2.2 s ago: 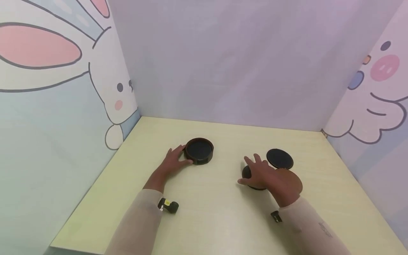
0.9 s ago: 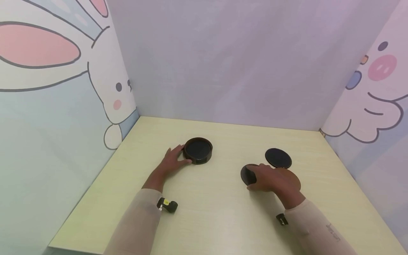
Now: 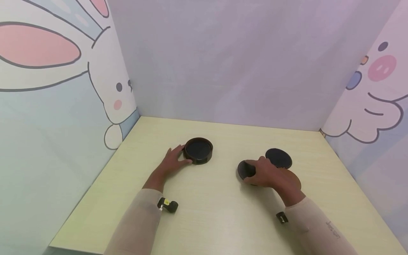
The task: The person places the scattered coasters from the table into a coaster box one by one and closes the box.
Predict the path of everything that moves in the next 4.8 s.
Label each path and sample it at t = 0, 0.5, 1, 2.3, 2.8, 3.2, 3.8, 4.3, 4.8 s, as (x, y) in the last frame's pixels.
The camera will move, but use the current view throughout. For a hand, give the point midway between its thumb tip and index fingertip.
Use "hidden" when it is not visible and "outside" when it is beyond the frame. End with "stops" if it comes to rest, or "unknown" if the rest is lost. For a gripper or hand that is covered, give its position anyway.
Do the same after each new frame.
black round coaster: (249, 171) (241, 161) (232, 156) (208, 143) (200, 142) (196, 148) stops
right hand: (247, 174) (238, 163) (230, 157) (205, 143) (199, 142) (194, 145) (201, 142) (225, 137) (246, 138)

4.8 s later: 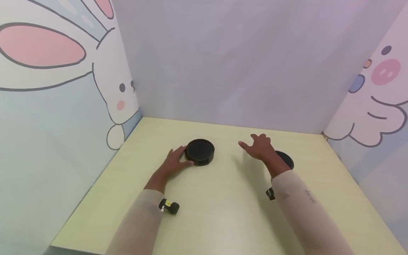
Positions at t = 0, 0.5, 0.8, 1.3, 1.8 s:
right hand: (248, 139) (265, 148) (271, 153) (274, 162) (276, 161)

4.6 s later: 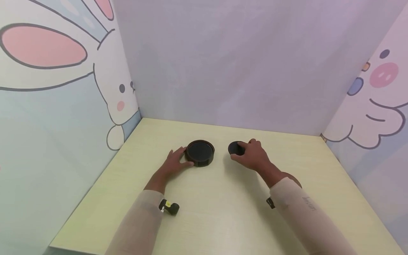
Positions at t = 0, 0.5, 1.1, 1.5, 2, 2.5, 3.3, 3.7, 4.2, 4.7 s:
black round coaster: (238, 149) (221, 148) (205, 146) (199, 147) stops
right hand: (237, 150) (218, 150) (202, 148) (196, 148) (197, 147) (198, 149) (222, 145) (237, 148) (253, 160) (270, 174)

